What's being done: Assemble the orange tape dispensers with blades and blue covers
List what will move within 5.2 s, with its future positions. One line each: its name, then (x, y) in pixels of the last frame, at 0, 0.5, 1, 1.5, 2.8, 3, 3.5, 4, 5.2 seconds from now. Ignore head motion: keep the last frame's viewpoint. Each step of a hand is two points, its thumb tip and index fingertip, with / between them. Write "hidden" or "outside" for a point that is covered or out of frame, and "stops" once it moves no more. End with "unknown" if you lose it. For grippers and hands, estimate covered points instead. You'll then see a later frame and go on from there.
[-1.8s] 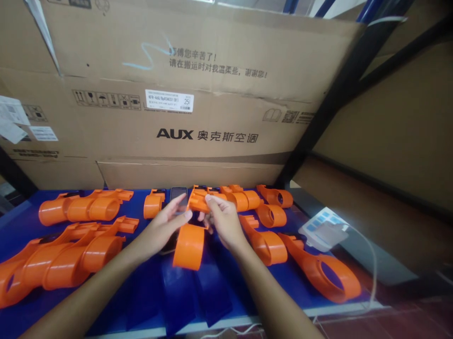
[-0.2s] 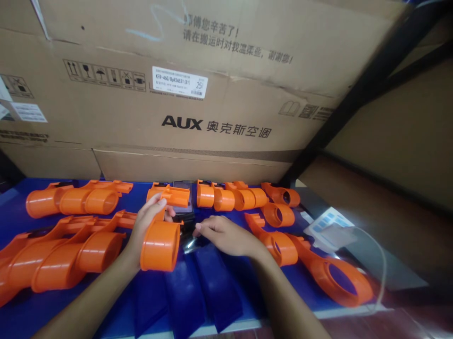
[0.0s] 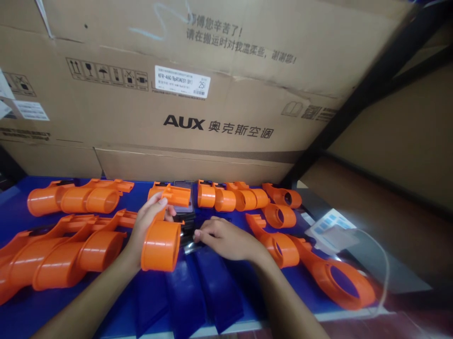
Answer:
orange tape dispenser: (161, 239) (160, 238) (161, 239) (160, 239) (178, 252) (179, 252) (181, 253) (181, 246) (168, 239)
metal blade: (190, 246) (190, 246) (189, 246) (188, 248) (213, 199) (213, 198) (208, 202) (202, 196) hidden
left hand: (169, 198)/(167, 203) (168, 198)/(166, 202) (168, 199)/(166, 203) (168, 198)/(166, 201) (181, 209)/(181, 204) (182, 208)/(180, 203) (184, 210)/(183, 201) (182, 208)/(178, 199) (170, 198)/(168, 203)

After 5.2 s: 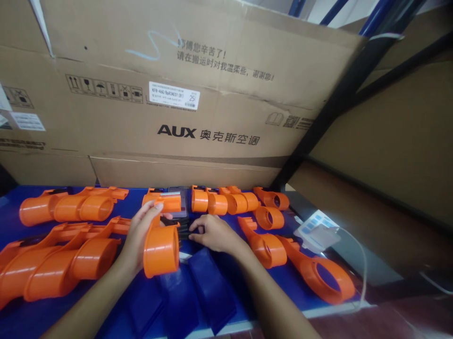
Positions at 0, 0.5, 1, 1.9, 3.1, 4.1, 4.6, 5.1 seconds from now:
orange tape dispenser: (161, 243) (158, 242) (161, 245) (178, 262) (171, 254) (175, 258) (178, 261) (179, 261)
black plastic blade clip: (184, 231) (186, 227) (187, 218) (184, 212) (173, 206) (174, 210) (177, 213) (178, 214)
small blue side cap: hidden hidden hidden hidden hidden (198, 212) (192, 221) (191, 225)
left hand: (164, 203)/(162, 208) (161, 201)/(161, 204) (165, 204)/(165, 209) (180, 222)/(180, 211) (176, 216)/(171, 214) (180, 215)/(176, 211) (183, 219)/(180, 214) (184, 220)/(181, 213)
right hand: (192, 236)/(190, 234) (193, 230)/(193, 229) (194, 221)/(195, 223) (195, 216)/(191, 201) (191, 233)/(199, 230) (195, 212)/(200, 209) (192, 223)/(199, 228) (191, 226)/(198, 229)

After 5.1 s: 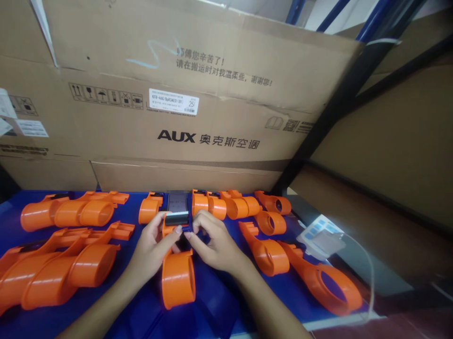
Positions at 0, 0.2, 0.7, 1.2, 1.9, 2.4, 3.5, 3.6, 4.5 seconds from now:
orange tape dispenser: (178, 268) (173, 271) (174, 280) (168, 276) (179, 287) (179, 266) (187, 235) (185, 235) (178, 220)
small blue side cap: (190, 231) (200, 222) (188, 233) (179, 228) (173, 232) (164, 220) (168, 233) (165, 236) hidden
blue plastic cover: (217, 299) (217, 299) (217, 299) (217, 299) (207, 253) (195, 231) (193, 222) (192, 224) (188, 234)
left hand: (183, 226)/(180, 219) (182, 227)/(179, 211) (183, 232)/(186, 215) (180, 226)/(185, 214) (173, 228)/(191, 219) (164, 216)/(183, 210) (173, 232)/(168, 205) (171, 234)/(166, 203) (172, 228)/(165, 214)
right hand: (190, 232)/(197, 235) (198, 224)/(202, 224) (188, 223)/(188, 217) (195, 217)/(195, 225) (209, 226)/(218, 231) (197, 211)/(193, 218) (191, 231)/(191, 203) (188, 239)/(189, 207) (183, 248)/(186, 215)

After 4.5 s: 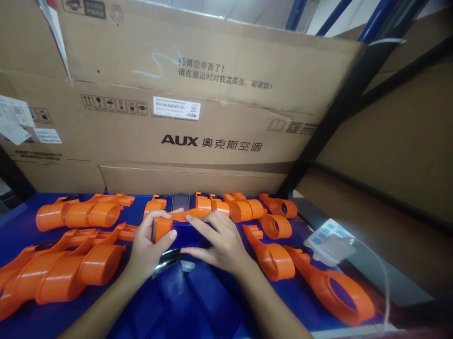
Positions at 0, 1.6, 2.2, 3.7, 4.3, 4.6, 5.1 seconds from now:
orange tape dispenser: (180, 222) (125, 192) (136, 208) stops
orange tape dispenser: (103, 261) (103, 261) (103, 261) (182, 250) (163, 234) stops
blue plastic cover: (190, 235) (143, 183) (144, 194) stops
metal blade: hidden (187, 264) (187, 264) (187, 264) (187, 264) (188, 262) (190, 245)
left hand: (175, 230)/(168, 216) (129, 188)/(118, 177) (129, 232)/(133, 203) (195, 217)/(196, 204) (161, 201)/(162, 198) (160, 200)/(162, 198) (163, 203)/(164, 200)
right hand: (186, 250)/(189, 217) (210, 208)/(192, 215) (224, 198)/(203, 207) (205, 206)/(202, 219) (188, 262)/(192, 257) (187, 263)/(190, 258) (193, 244)/(193, 244)

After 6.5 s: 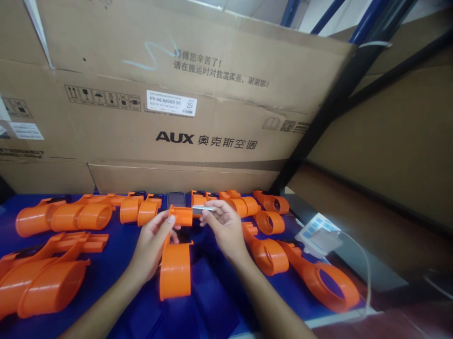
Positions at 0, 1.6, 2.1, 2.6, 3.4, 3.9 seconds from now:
orange tape dispenser: (176, 260) hidden (163, 252) (179, 259) (174, 255) (174, 258)
black plastic blade clip: hidden (184, 237) (190, 242) (195, 213) (174, 210) (175, 212)
right hand: (203, 210)/(206, 205) (197, 234)/(189, 234) (191, 242)/(193, 241) (199, 218)/(199, 211) (203, 219)/(199, 221) (198, 230)/(197, 226)

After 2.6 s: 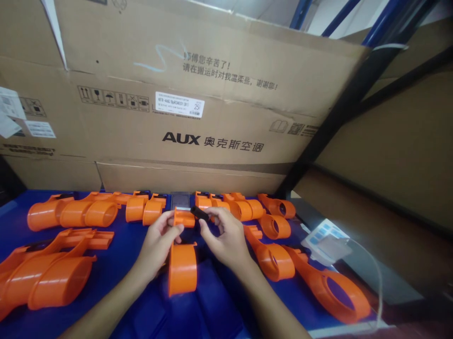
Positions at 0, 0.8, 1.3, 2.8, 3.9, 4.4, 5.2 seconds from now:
orange tape dispenser: (183, 260) (179, 256) (179, 259) (181, 262) (176, 268) (173, 283) (175, 269)
black plastic blade clip: (200, 215) (179, 211) (180, 213) (181, 214) (184, 217) hidden hidden
small blue side cap: hidden hidden hidden (197, 223) (204, 220) (193, 235) (172, 218)
blue plastic cover: (216, 300) (216, 300) (216, 300) (216, 300) (216, 300) (216, 300) (213, 288)
left hand: (183, 222)/(182, 213) (182, 223)/(179, 220) (183, 222)/(179, 217) (185, 221)/(181, 216) (189, 225)/(184, 212) (194, 231)/(195, 219) (171, 212)/(188, 213)
right hand: (204, 219)/(204, 213) (207, 221)/(204, 223) (202, 232)/(201, 228) (195, 226)/(200, 225) (210, 216)/(207, 217) (193, 225)/(198, 223) (212, 257)/(219, 262)

